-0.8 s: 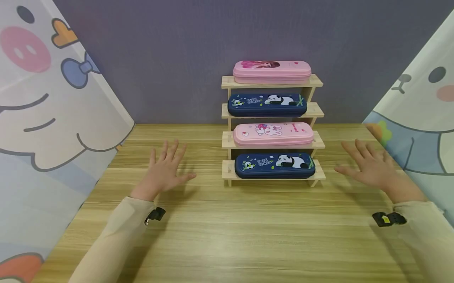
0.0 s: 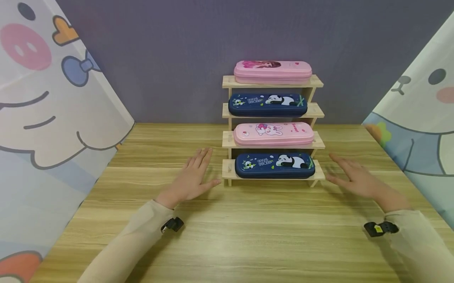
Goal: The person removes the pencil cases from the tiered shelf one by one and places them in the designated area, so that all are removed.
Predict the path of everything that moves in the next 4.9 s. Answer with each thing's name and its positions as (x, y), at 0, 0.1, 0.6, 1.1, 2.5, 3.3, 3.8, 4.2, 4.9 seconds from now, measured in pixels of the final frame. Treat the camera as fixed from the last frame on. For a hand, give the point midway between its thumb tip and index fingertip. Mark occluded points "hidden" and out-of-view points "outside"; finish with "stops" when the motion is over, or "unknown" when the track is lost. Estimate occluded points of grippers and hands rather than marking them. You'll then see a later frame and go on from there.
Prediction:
navy panda pencil case: (275, 164) (275, 164) (275, 164) (275, 164) (277, 171) (256, 169) (244, 170) (237, 170) (218, 169)
left hand: (214, 165) (217, 165) (235, 168) (244, 168) (256, 178) (233, 179) (221, 181) (211, 182) (191, 186)
right hand: (335, 167) (333, 168) (324, 169) stops

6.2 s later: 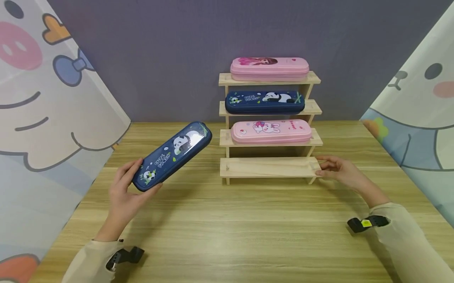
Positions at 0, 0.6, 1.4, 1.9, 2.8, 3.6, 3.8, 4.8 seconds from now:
navy panda pencil case: (172, 156) (156, 149) (144, 142) (138, 139) (132, 132) (129, 135) (130, 138) (129, 142)
left hand: (144, 177) (131, 169) (122, 160) (118, 154) (112, 146) (110, 146) (111, 147) (114, 154)

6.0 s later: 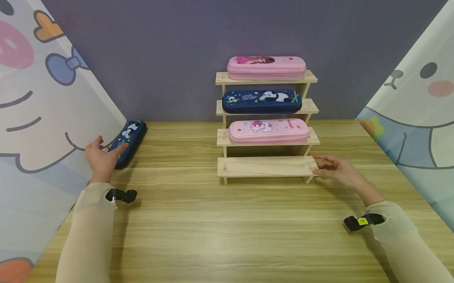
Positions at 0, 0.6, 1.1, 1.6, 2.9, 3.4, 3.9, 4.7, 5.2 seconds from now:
left hand: (105, 140) (121, 127) (139, 124) (165, 125) (215, 133) (228, 130) (236, 129) (246, 135) (254, 146)

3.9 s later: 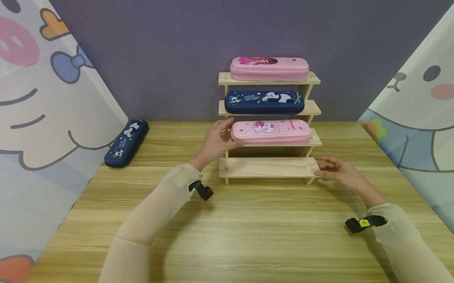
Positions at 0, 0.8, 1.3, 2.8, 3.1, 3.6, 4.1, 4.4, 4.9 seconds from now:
pink bunny pencil case: (271, 131) (272, 132) (275, 138) (257, 144) (249, 145) (237, 146) (225, 149) (217, 149) (207, 150)
left hand: (238, 130) (248, 135) (256, 146) (235, 159) (227, 160) (215, 164) (202, 167) (194, 169) (184, 169)

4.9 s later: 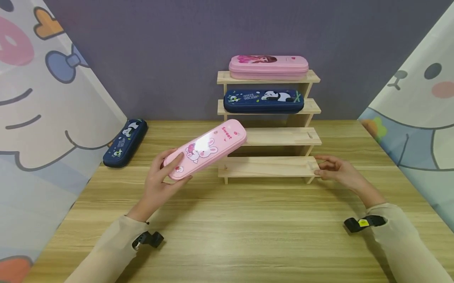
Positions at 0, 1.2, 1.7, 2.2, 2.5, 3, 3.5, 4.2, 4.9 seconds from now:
pink bunny pencil case: (205, 149) (177, 142) (169, 139) (164, 138) (161, 140) (158, 139) (151, 139) (145, 141) (146, 142)
left hand: (182, 168) (156, 161) (150, 158) (146, 153) (146, 152) (142, 149) (135, 147) (132, 147) (135, 150)

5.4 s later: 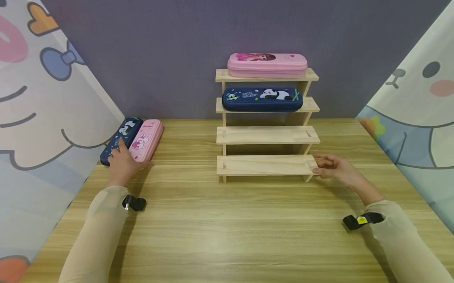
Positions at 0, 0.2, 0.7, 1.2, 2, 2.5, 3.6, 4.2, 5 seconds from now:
left hand: (130, 151) (129, 151) (126, 149) (120, 135) (138, 115) (158, 107) (200, 96) (216, 94) (229, 94)

